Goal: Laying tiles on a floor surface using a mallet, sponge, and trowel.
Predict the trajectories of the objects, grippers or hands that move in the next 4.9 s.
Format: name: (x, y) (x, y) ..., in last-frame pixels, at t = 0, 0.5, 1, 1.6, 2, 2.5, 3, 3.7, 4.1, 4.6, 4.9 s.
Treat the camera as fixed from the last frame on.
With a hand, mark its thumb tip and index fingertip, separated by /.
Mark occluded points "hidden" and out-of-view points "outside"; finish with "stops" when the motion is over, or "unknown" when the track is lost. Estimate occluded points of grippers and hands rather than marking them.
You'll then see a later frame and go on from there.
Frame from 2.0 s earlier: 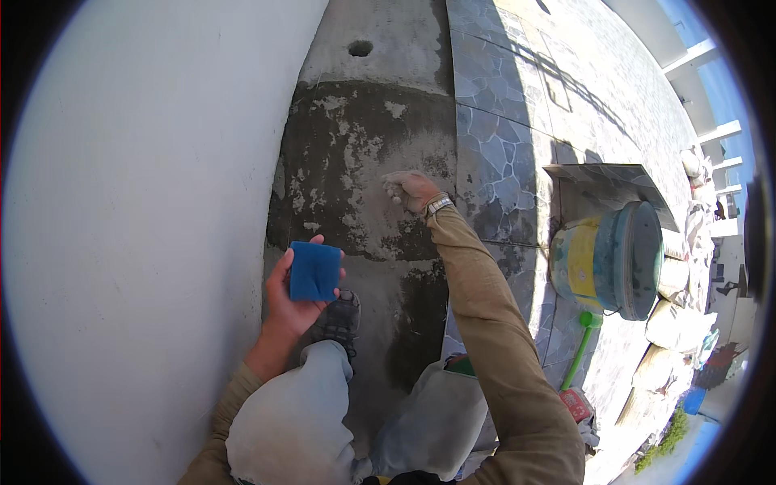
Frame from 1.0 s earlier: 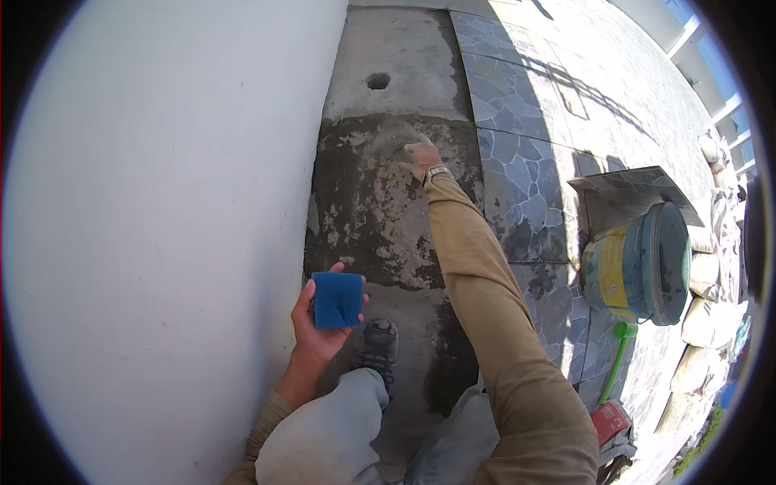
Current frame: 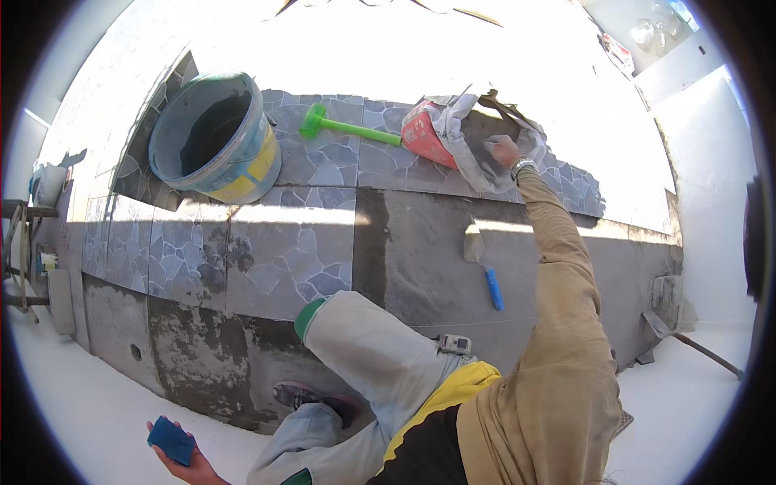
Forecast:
blue sponge: (172, 440) (183, 449) (186, 435) (173, 461) (208, 445) (219, 447) (224, 444) (232, 449) (193, 453) outside (206, 482)
left hand: (154, 448)/(152, 425) (161, 450)/(157, 430) (164, 436)/(164, 414) (162, 475)/(156, 446) (195, 459)/(187, 432) (212, 459)/(204, 437) (217, 457)/(210, 435) (224, 461)/(217, 447) (177, 456)/(171, 443) outside/(180, 479) (190, 483)/(181, 467)
right hand: (485, 139)/(483, 137) (461, 143)/(460, 137) (455, 132)/(457, 139) (433, 102)/(443, 113) (225, 301)/(231, 303) (170, 298)/(174, 301) (175, 321)/(175, 323) (267, 257)/(260, 252) (495, 136)/(498, 135) (448, 142)/(457, 144) (454, 136)/(457, 139)

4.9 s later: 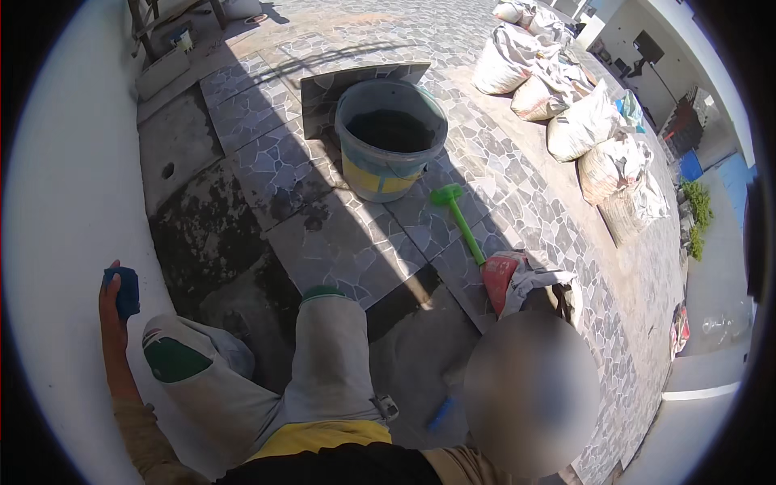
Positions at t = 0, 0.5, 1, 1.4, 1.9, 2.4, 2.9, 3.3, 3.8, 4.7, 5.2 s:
blue sponge: (122, 292) (135, 317) (164, 322) (167, 321) (161, 314) (165, 309) (175, 308) (170, 301) (188, 282) (185, 298) (184, 302)
left hand: (114, 277)/(119, 262) (125, 303)/(132, 295) (152, 317)/(157, 305) (159, 318)/(163, 306) (156, 311)/(159, 300) (158, 306)/(164, 297) (166, 303)/(170, 294) (177, 309)/(162, 292) (184, 270)/(182, 258) (171, 290)/(180, 281) unknown
right hand: (516, 293)/(516, 297) (547, 269)/(540, 273) (232, 272)/(235, 276) (181, 263)/(183, 264) (171, 238)/(171, 241) (180, 202)/(179, 201) (213, 207)/(214, 190) (482, 254)/(488, 250) (523, 307)/(526, 307) (548, 277)/(542, 289) (256, 233)/(254, 235)

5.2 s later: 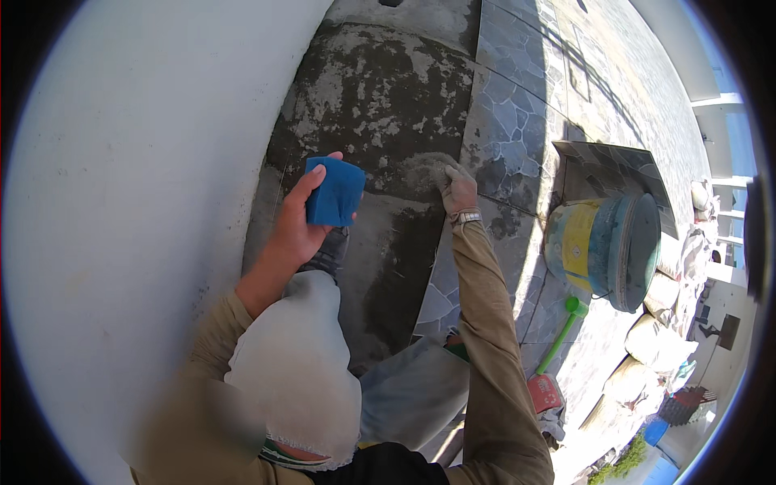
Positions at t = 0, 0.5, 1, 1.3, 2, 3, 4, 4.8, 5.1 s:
blue sponge: (315, 190) (307, 189) (284, 189) (274, 187) (299, 175) (320, 205) (323, 208) (331, 217) (329, 214)
trowel with blue handle: (429, 433) (429, 433) (429, 433) (429, 433) (429, 433) (514, 332) (497, 258) (506, 191) (501, 233)
right hand: (444, 172)/(439, 170) (437, 135)/(432, 133) (418, 77)/(421, 72) (420, 116)/(421, 108) (464, 410)/(473, 409) (504, 337)/(507, 339) (490, 274)/(501, 271) (502, 213)/(514, 205) (502, 252)/(511, 243)

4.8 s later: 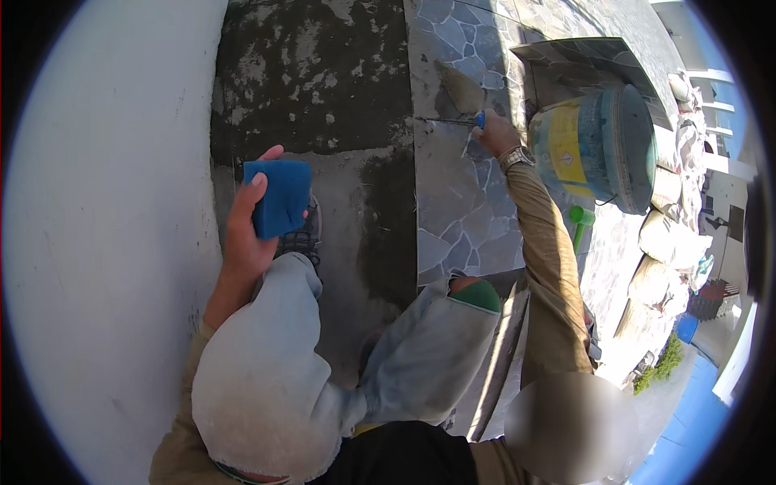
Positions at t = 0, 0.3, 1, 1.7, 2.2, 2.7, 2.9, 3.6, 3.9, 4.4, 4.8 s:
blue sponge: (279, 198) (276, 196) (278, 198) (275, 198) (268, 191) (268, 191) (275, 189) (249, 184) (237, 182) (219, 179) (210, 175)
trowel with blue handle: (473, 110) (480, 156) (459, 222) (510, 188) (541, 246) (504, 289) (515, 231) (433, 184) (407, 79) (434, 9) (440, 4)
left hand: (257, 174)/(280, 151) (255, 172)/(277, 151) (257, 175)/(282, 153) (255, 175)/(277, 151) (247, 170)/(269, 145) (245, 166)/(266, 143) (251, 164)/(274, 141) unknown
right hand: (476, 135)/(487, 124) (487, 176)/(495, 164) (477, 239)/(482, 223) (508, 215)/(514, 201) (536, 271)/(543, 257) (502, 309)/(510, 294) (504, 244)/(511, 242) (421, 189)/(425, 192) (393, 74)/(395, 78) (420, 9)/(422, 15) (429, 8)/(433, 15)

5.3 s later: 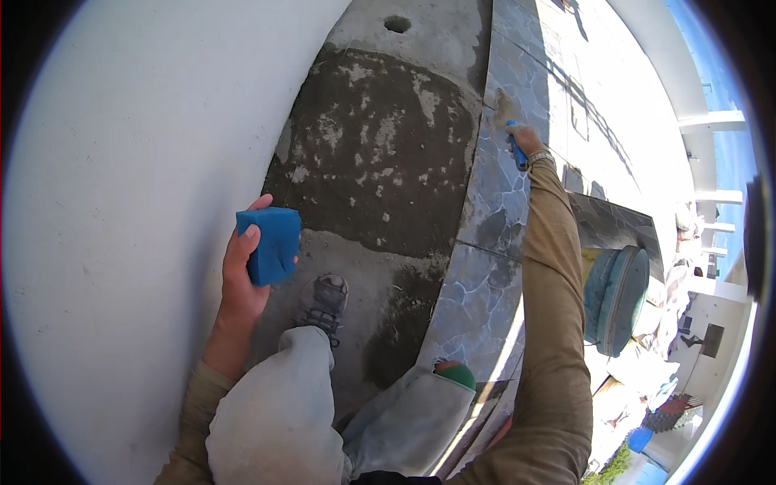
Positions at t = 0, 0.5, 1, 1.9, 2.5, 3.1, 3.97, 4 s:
blue sponge: (269, 245) (273, 249) (278, 253) (277, 277) (331, 333) (317, 292) (512, 343) (525, 351)
trowel with blue handle: (509, 124) (512, 148) (515, 204) (485, 295) (307, 282) (508, 389) (443, 461) (443, 461)
right hand: (504, 127)/(506, 137) (511, 161)/(512, 161) (511, 213)/(514, 208) (484, 303)/(489, 289) (346, 322)/(337, 302) (484, 395)/(486, 391) (493, 408)/(495, 405) (502, 396)/(504, 393)

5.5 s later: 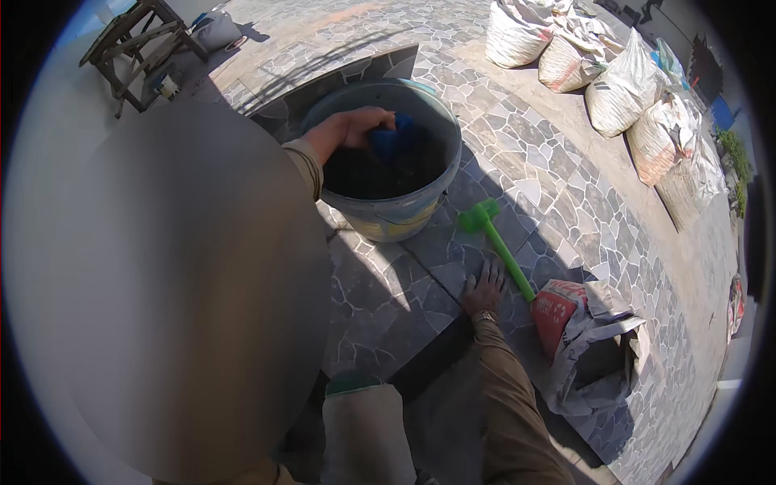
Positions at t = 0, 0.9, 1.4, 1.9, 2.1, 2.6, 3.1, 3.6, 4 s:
blue sponge: (390, 138) (256, 298) (205, 351) (210, 374) (195, 344) (173, 250) (384, 166) (377, 177) (274, 166)
left hand: (389, 130)/(394, 132) (253, 284)/(260, 284) (208, 340)/(212, 346) (211, 366)/(212, 368) (192, 336)/(192, 341) (160, 246)/(172, 234) (403, 170)/(398, 157) (388, 180)/(400, 179) (242, 153)/(286, 145)
right hand: (472, 278)/(490, 260) (493, 264)/(507, 247) unknown

